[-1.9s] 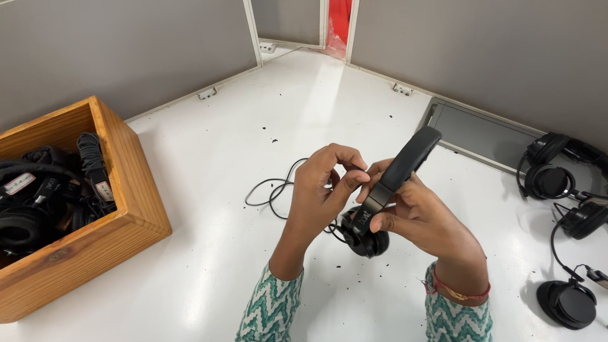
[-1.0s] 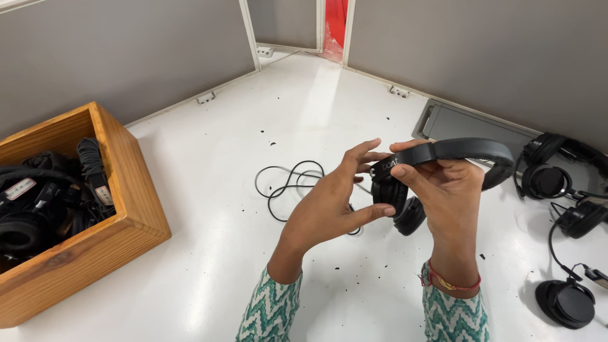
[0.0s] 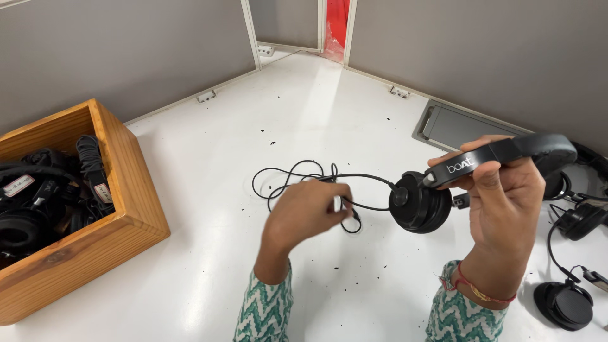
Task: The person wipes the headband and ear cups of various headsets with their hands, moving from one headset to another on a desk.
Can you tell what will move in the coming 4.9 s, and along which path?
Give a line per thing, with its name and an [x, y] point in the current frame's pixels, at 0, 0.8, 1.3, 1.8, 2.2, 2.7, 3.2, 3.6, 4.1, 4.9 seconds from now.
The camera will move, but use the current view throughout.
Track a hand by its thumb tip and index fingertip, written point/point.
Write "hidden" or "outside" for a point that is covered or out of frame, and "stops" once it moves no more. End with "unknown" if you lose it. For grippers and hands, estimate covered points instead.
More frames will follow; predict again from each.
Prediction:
black wired boAt headset with microphone: [454, 178] [438, 181] [413, 187] [412, 192] [387, 183] [393, 188] [336, 150] [288, 144] [283, 151] [359, 177]
left hand: [349, 214]/[347, 207] [331, 159]/[342, 162] [371, 182]/[389, 157] [404, 199]/[395, 145] [356, 160]/[358, 154] [345, 147]/[351, 156] [306, 135]/[304, 130] [239, 131]/[251, 134] [234, 136]/[249, 141] [307, 149]/[317, 160]
right hand: [491, 160]/[469, 154] [435, 176]/[429, 166] [377, 205]/[383, 186] [394, 185]/[393, 178] [414, 194]/[407, 198] [596, 237]/[555, 235] outside/[596, 241] [555, 226]/[560, 232] [528, 209]/[538, 200] [359, 239]/[364, 198]

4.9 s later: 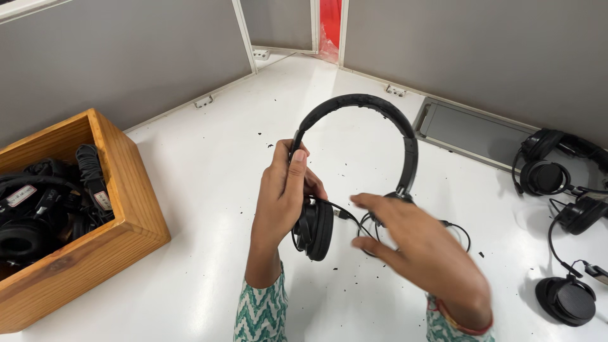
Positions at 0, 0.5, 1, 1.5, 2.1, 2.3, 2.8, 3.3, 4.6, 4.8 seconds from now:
black wired boAt headset with microphone: [351, 176] [358, 218] [383, 217] [409, 228] [405, 257] [396, 257] [388, 233] [373, 210] [382, 222] [384, 228]
left hand: [298, 149]/[309, 160] [364, 192]/[360, 186] [365, 208]/[356, 184] [417, 215]/[405, 184] [403, 219]/[397, 183] [395, 206]/[403, 184] [372, 192]/[382, 160] [360, 172]/[358, 160] [365, 180]/[357, 171] [368, 185]/[357, 178]
right hand: [352, 238]/[355, 197] [405, 207]/[406, 197] [429, 175]/[440, 169] [436, 167]/[447, 163] [445, 153]/[458, 147] [437, 185]/[443, 179] [404, 233]/[403, 222] [448, 205]/[445, 185] [376, 207]/[369, 187] [387, 205]/[384, 198]

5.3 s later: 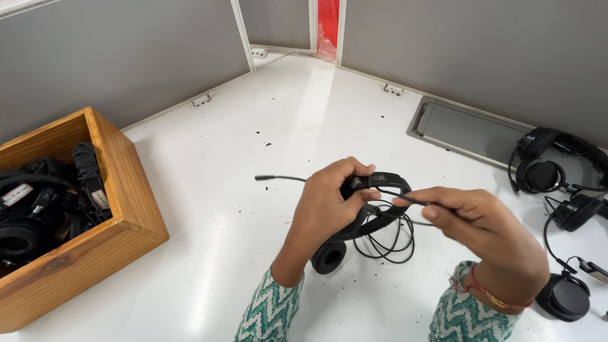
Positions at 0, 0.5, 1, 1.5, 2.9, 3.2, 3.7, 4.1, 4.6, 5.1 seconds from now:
black wired boAt headset with microphone: [366, 217] [378, 229] [396, 240] [394, 232] [392, 221] [392, 219] [393, 220] stops
left hand: [378, 192]/[368, 176] [399, 218]/[387, 196] [406, 226]/[402, 197] [398, 221]/[389, 197] [383, 213]/[386, 182] [385, 209]/[385, 182] [386, 210]/[386, 169] [394, 215]/[403, 169] [393, 210]/[395, 169] [389, 211]/[379, 191]
right hand: [422, 211]/[401, 200] [415, 212]/[404, 210] [453, 163]/[442, 160] [413, 190]/[404, 177] [415, 212]/[410, 182] [423, 205]/[418, 179] [421, 206]/[415, 181] [424, 204]/[408, 184] [411, 206]/[403, 180] [401, 212]/[397, 181]

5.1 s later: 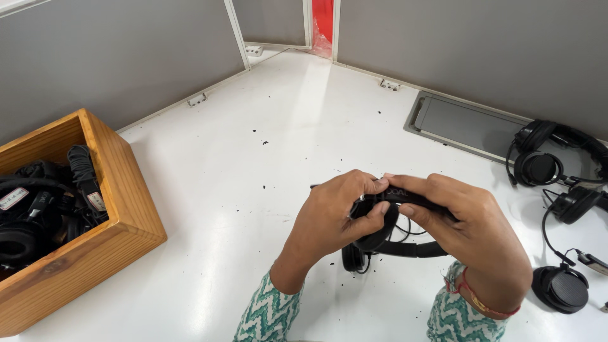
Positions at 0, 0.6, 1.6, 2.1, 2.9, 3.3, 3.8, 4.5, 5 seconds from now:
black wired boAt headset with microphone: [391, 220] [387, 218] [383, 226] [376, 218] [364, 210] [372, 220] [387, 233] [375, 220] [360, 189]
left hand: [387, 207]/[377, 188] [382, 207]/[382, 181] [373, 179]/[377, 168] [360, 173]/[365, 162] [366, 183]/[366, 166] [388, 212]/[376, 184] [399, 227]/[394, 180] [377, 208]/[375, 189] [335, 174]/[327, 162]
right hand: [399, 208]/[395, 177] [409, 210]/[401, 184] [400, 171]/[423, 159] [377, 197]/[367, 176] [395, 211]/[388, 194] [405, 187]/[402, 180] [410, 170]/[420, 160] [425, 170]/[421, 150] [396, 189]/[415, 186]

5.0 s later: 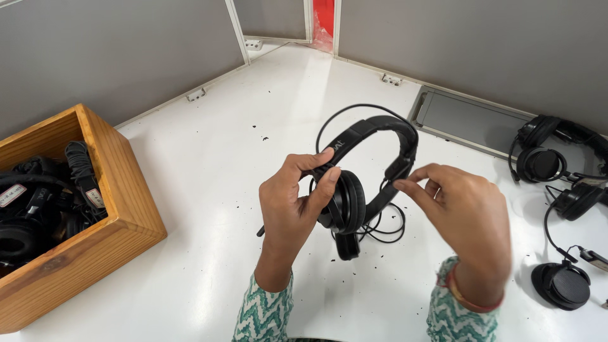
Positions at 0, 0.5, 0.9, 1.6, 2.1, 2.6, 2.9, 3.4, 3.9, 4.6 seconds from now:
black wired boAt headset with microphone: [361, 185] [359, 183] [349, 172] [328, 167] [302, 156] [332, 184] [350, 200] [364, 208] [367, 209] [376, 240]
left hand: [335, 170]/[326, 158] [338, 170]/[326, 161] [318, 161]/[307, 154] [296, 157]/[283, 150] [273, 149]/[262, 147] [289, 156]/[286, 149] [313, 165]/[311, 156] [335, 172]/[331, 164] [338, 174]/[336, 165] [353, 192]/[351, 184]
right hand: [398, 185]/[417, 182] [388, 159]/[398, 166] [462, 159]/[436, 164] [508, 264]/[477, 241] [550, 210]/[569, 206] [529, 146]/[567, 132] [487, 153]/[510, 126] [406, 191]/[410, 159] [417, 163]/[430, 146] [464, 138]/[460, 131]

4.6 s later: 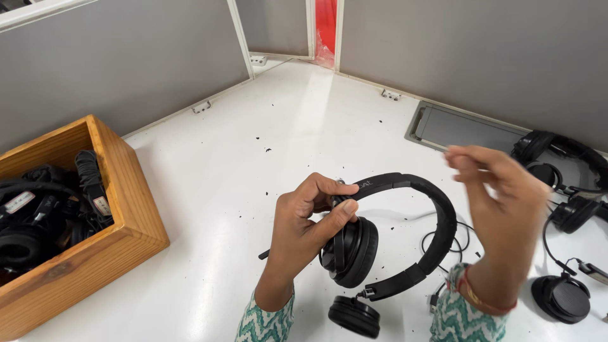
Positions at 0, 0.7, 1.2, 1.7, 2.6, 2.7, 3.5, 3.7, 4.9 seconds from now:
black wired boAt headset with microphone: [375, 249] [380, 246] [366, 231] [359, 207] [384, 236] [384, 236] [384, 235] [383, 235] [373, 218]
left hand: [353, 202]/[351, 194] [364, 213]/[361, 199] [361, 204]/[357, 186] [365, 199]/[352, 167] [394, 237]/[390, 218] [389, 238]/[397, 223] [389, 234]/[386, 219] [387, 235]/[385, 220] [371, 222]/[359, 202]
right hand: [459, 152]/[455, 145] [359, 222]/[345, 167] [388, 211]/[376, 200] [384, 217]/[381, 203] [401, 185]/[411, 178] [399, 187]/[403, 177] [407, 186]/[407, 183] [409, 186]/[407, 175] [388, 204]/[377, 163]

